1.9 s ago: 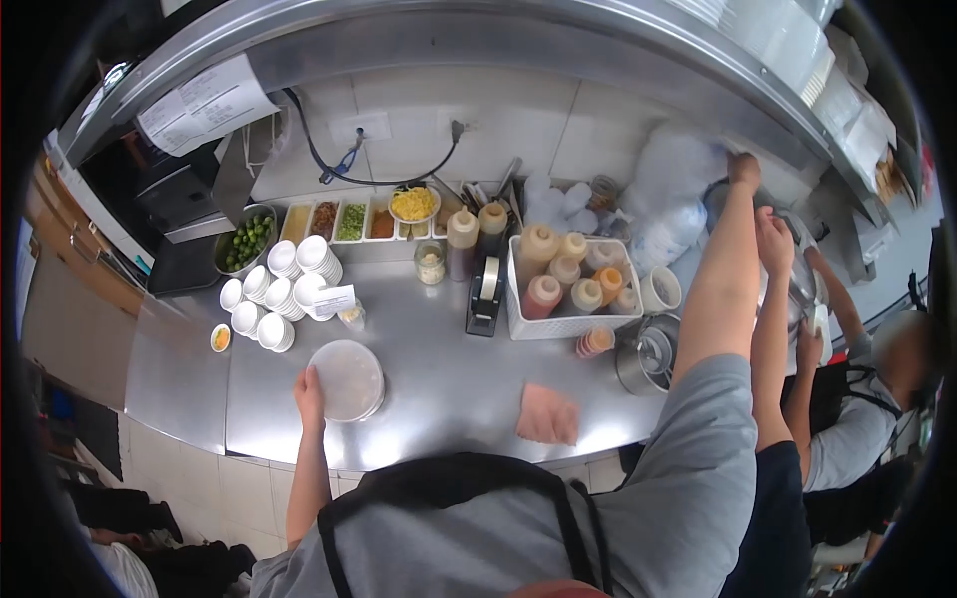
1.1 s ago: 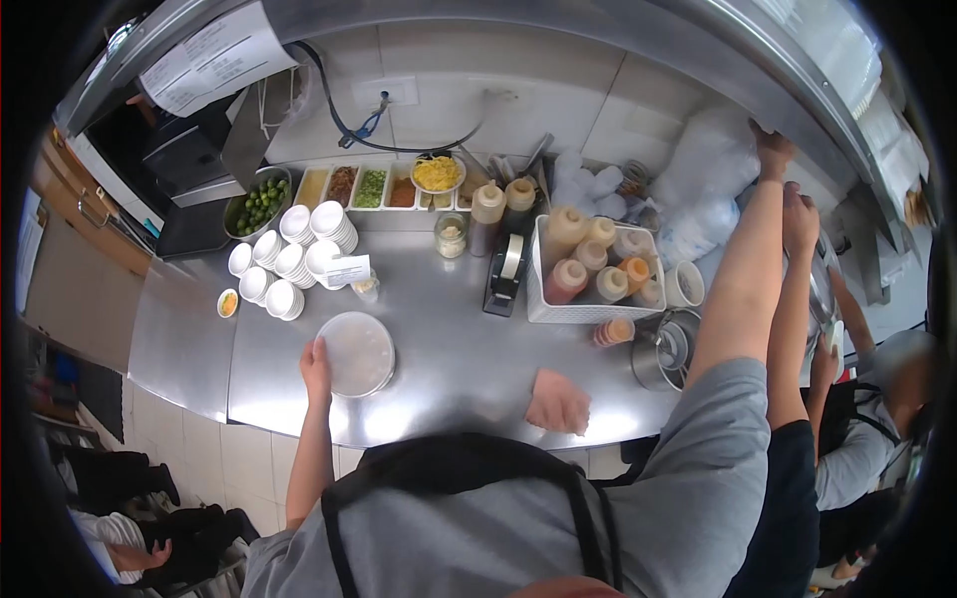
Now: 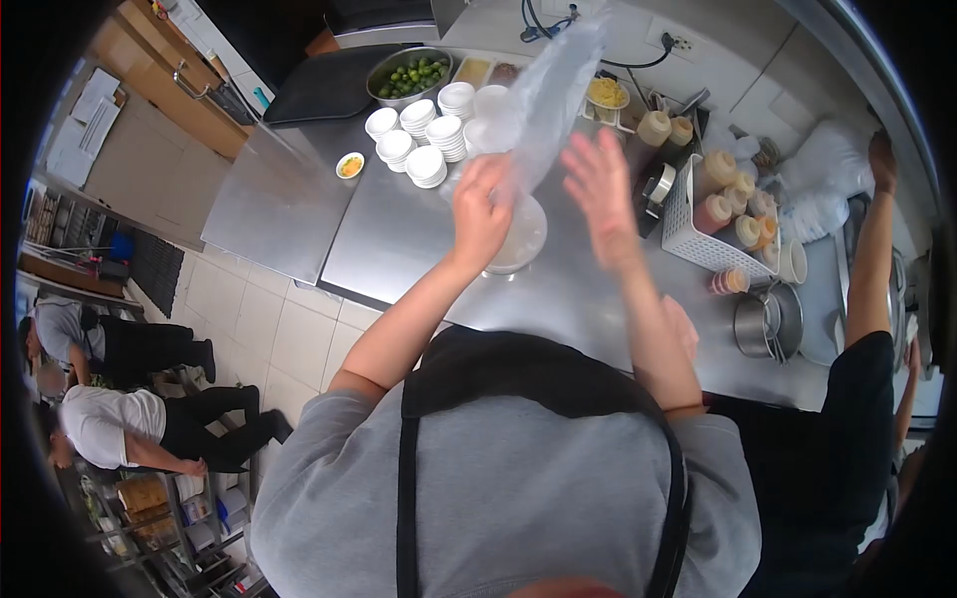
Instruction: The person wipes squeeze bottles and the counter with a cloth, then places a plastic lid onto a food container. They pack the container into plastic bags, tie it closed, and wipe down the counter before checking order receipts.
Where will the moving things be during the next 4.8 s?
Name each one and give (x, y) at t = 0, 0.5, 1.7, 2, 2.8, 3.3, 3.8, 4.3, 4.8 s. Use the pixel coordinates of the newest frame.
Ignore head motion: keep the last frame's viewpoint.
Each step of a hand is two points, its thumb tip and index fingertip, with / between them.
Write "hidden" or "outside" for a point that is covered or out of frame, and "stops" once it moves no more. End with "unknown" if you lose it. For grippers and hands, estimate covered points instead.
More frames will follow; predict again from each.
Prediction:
round lidded plastic food container: (516, 235) (516, 235) (516, 235) (516, 235) (505, 231) (610, 264) (593, 258) (473, 252) (470, 261)
small clear plastic bag: (547, 105) (548, 170) (570, 215) (579, 207) (415, 268) (502, 260) (493, 264) (467, 299) (472, 267)
left hand: (531, 195)/(529, 159) (476, 179)/(476, 176) (536, 202)/(549, 178) (527, 204)/(542, 180) (354, 256)/(363, 228) (475, 248)/(470, 210) (475, 250)/(471, 219) (452, 283)/(451, 251) (434, 236)/(434, 224)
right hand: (611, 207)/(608, 127) (605, 214)/(607, 203) (618, 187)/(619, 166) (594, 203)/(592, 197) (542, 240)/(546, 211) (638, 288)/(644, 258) (633, 289)/(635, 252) (509, 264)/(505, 232) (490, 238)/(474, 206)

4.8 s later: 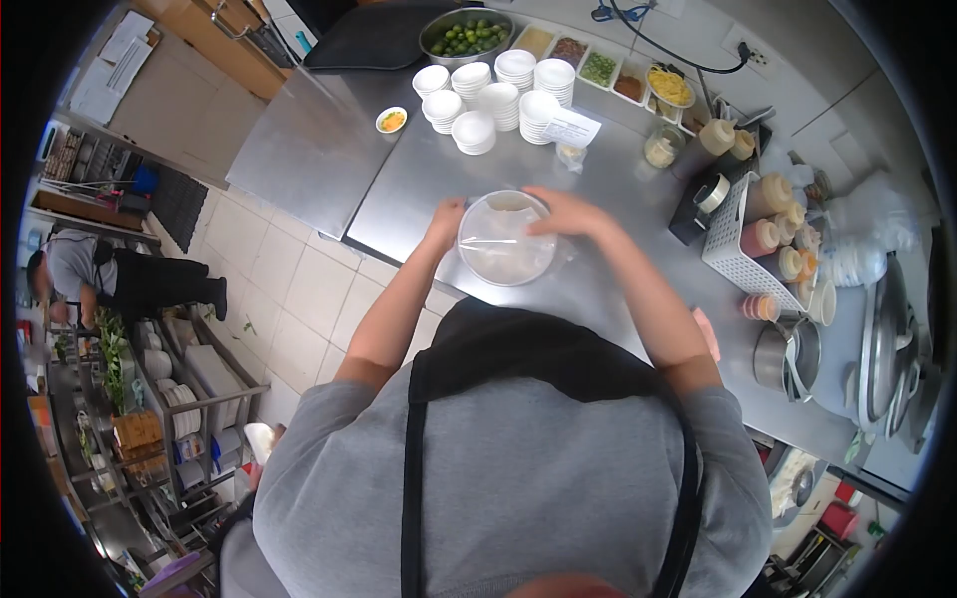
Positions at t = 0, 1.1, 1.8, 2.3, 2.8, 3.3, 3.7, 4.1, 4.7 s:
round lidded plastic food container: (507, 238) (550, 239) stops
small clear plastic bag: (508, 245) (536, 245) (537, 226) (567, 235) (556, 237) (563, 249) (565, 251) stops
left hand: (473, 207)/(475, 194) (387, 206)/(373, 192) (543, 219)/(546, 207) (563, 246)/(567, 214) (575, 234)/(568, 200) (571, 251)/(581, 236) (568, 251)/(578, 243) (567, 239)/(576, 234) (580, 262)/(562, 260)
right hand: (534, 220)/(522, 183) (633, 194)/(626, 165) (582, 230)/(583, 199) (546, 229)/(543, 212) (494, 304)/(472, 278) (607, 263)/(612, 260) (595, 251)/(575, 249) (575, 258)/(564, 253) (598, 278)/(602, 277)

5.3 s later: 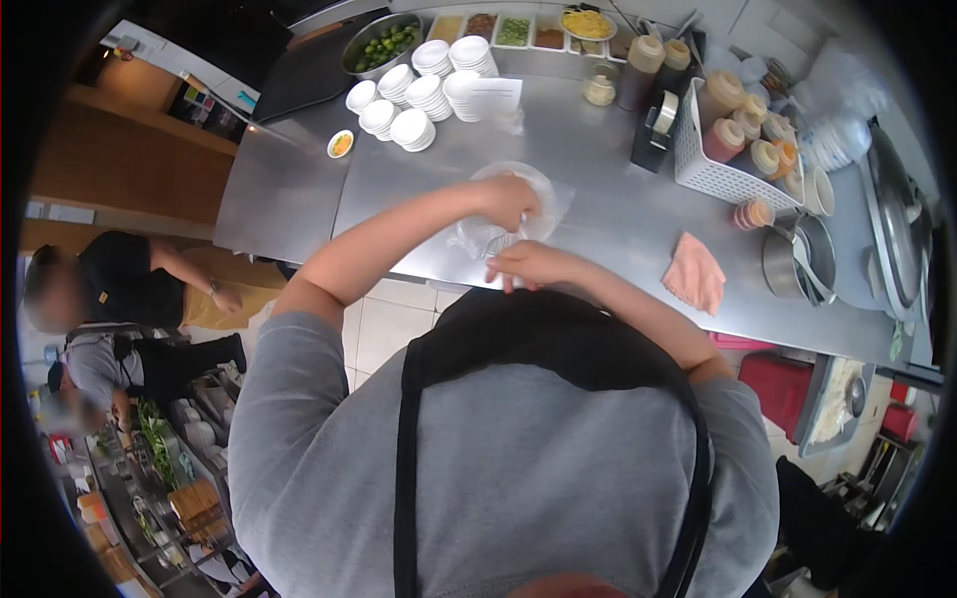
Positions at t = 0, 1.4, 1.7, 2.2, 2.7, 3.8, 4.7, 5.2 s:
round lidded plastic food container: (505, 209) (505, 209) (505, 209) (505, 209) (505, 209) (505, 209) (512, 196) (482, 194)
small clear plastic bag: (505, 215) (507, 202) (508, 200) (508, 199) (508, 204) (507, 197) (515, 195) (478, 198)
pink cleaning cloth: (695, 274) (695, 274) (695, 274) (695, 274) (695, 274) (695, 274) (695, 274) (735, 262)
left hand: (514, 228)/(511, 220) (503, 186)/(502, 186) (504, 182)/(502, 179) (501, 183)/(491, 168) (500, 188)/(494, 179) (504, 178)/(507, 184) (520, 187)/(507, 186) (465, 190)/(455, 184)
right hand: (498, 253)/(501, 270) (519, 190)/(519, 187) (516, 178)/(514, 172) (507, 186)/(514, 182) (512, 185)/(519, 181) (518, 153)/(519, 154) (575, 158)/(573, 158) (720, 263)/(741, 252)

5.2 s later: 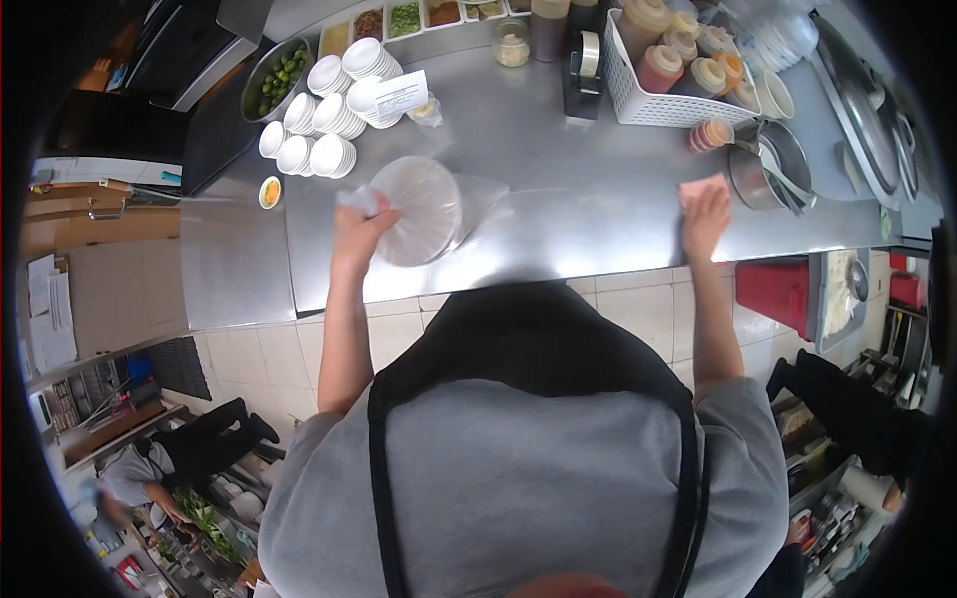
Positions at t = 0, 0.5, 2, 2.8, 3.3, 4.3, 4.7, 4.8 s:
round lidded plastic food container: (414, 211) (307, 307) (396, 192) stops
small clear plastic bag: (416, 209) (308, 306) (393, 192) stops
pink cleaning cloth: (704, 196) (363, 209) (538, 230) (520, 154) stops
left hand: (397, 211)/(384, 208) (286, 315)/(269, 314) (361, 312)/(348, 310) (422, 449)/(418, 447) (502, 426)/(503, 428) (508, 433)/(509, 434) (501, 429)/(503, 429) (501, 426)/(503, 427)
right hand: (688, 195)/(707, 178) (362, 237)/(352, 205) (567, 232)/(556, 225) (456, 397)/(450, 389) (442, 306)/(444, 307) (443, 259)/(450, 268) (457, 321)/(457, 320) (439, 312)/(442, 310)

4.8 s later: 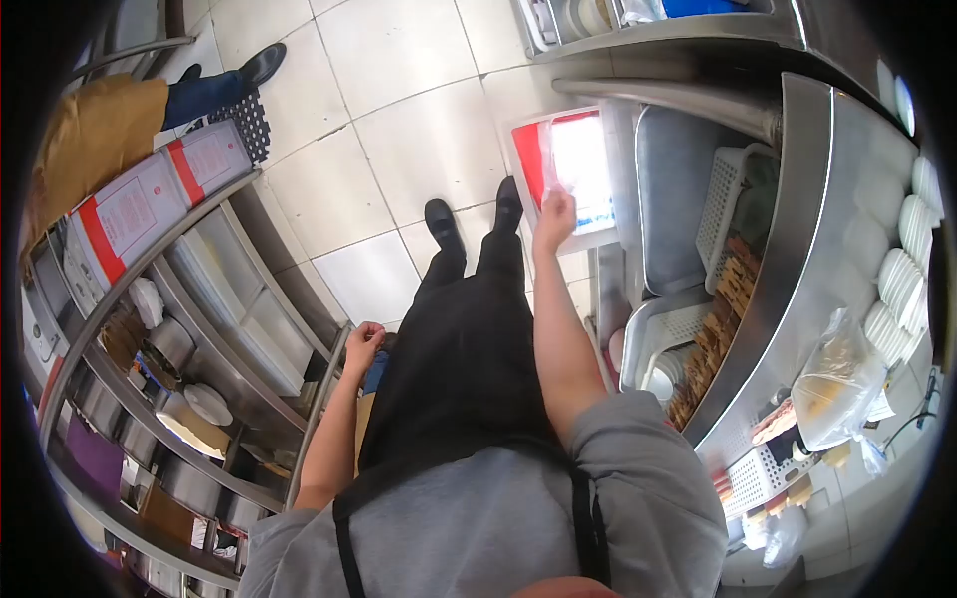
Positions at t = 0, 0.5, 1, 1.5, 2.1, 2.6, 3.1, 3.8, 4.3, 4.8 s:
pink cleaning cloth: (775, 422) (775, 422) (775, 422) (775, 422) (775, 422) (775, 422) (775, 422) (775, 422) (775, 422) (827, 377)
translucent plastic carrier bag: (556, 169) (559, 186) (554, 184) (557, 182) (560, 183) (559, 185) (556, 187) (503, 236) (420, 299) (722, 458)
left hand: (382, 328)/(381, 327) (381, 330)/(381, 330) (387, 326)/(387, 326) (384, 327)/(384, 327) (390, 325)/(390, 326) (390, 326)/(390, 327) (397, 325)/(397, 326) (417, 315)/(419, 314) (432, 326)/(434, 298) (715, 486)/(715, 463)
right hand: (551, 187)/(551, 188) (569, 189)/(574, 180) (570, 195)/(574, 183) (583, 184)/(591, 175) (568, 177)/(586, 175) (577, 174)/(583, 175) (570, 186)/(578, 184) (461, 272)/(464, 274) (684, 478)/(684, 468) (821, 381)/(837, 374)

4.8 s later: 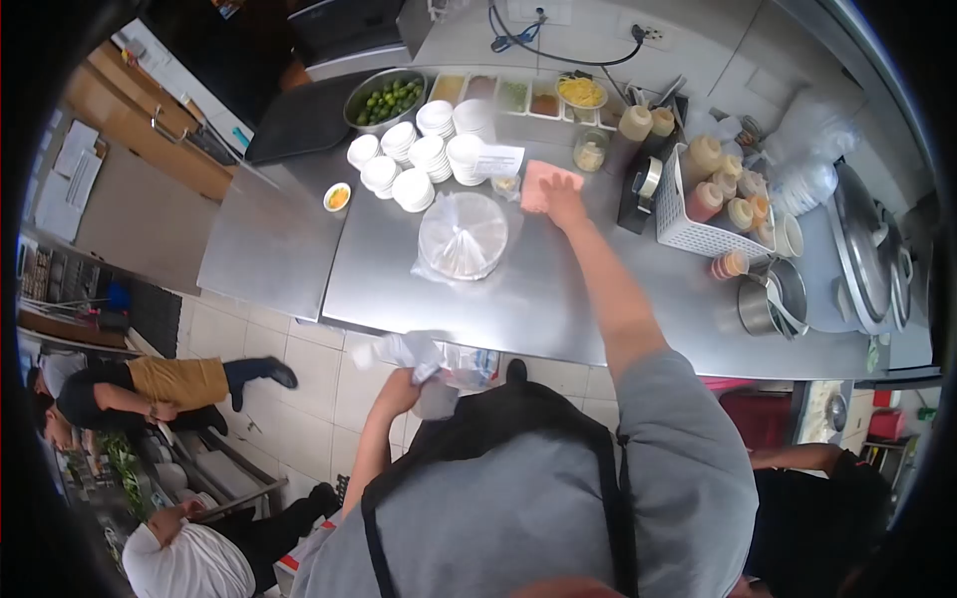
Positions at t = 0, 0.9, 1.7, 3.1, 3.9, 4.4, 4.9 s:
round lidded plastic food container: (462, 236) (462, 236) (462, 236) (462, 236) (462, 236) (459, 233) (425, 147)
small clear plastic bag: (461, 239) (461, 239) (461, 239) (461, 239) (461, 239) (461, 231) (429, 141)
pink cleaning cloth: (550, 185) (744, 350) (628, 310) stops
translucent plastic carrier bag: (410, 366) (541, 316) (486, 266) (484, 285) (416, 314) (404, 309) (472, 279)
left hand: (423, 370)/(425, 366) (543, 335)/(554, 328) (424, 233)/(428, 222) (475, 248)/(476, 222) (344, 287)/(354, 284) (322, 302)/(335, 273) (398, 268)/(409, 239)
right hand: (546, 198)/(542, 177) (737, 354)/(742, 348) (555, 266)/(530, 254) (564, 261)/(561, 257) (461, 338)/(452, 332) (457, 224)/(468, 211) (455, 103)/(472, 85)

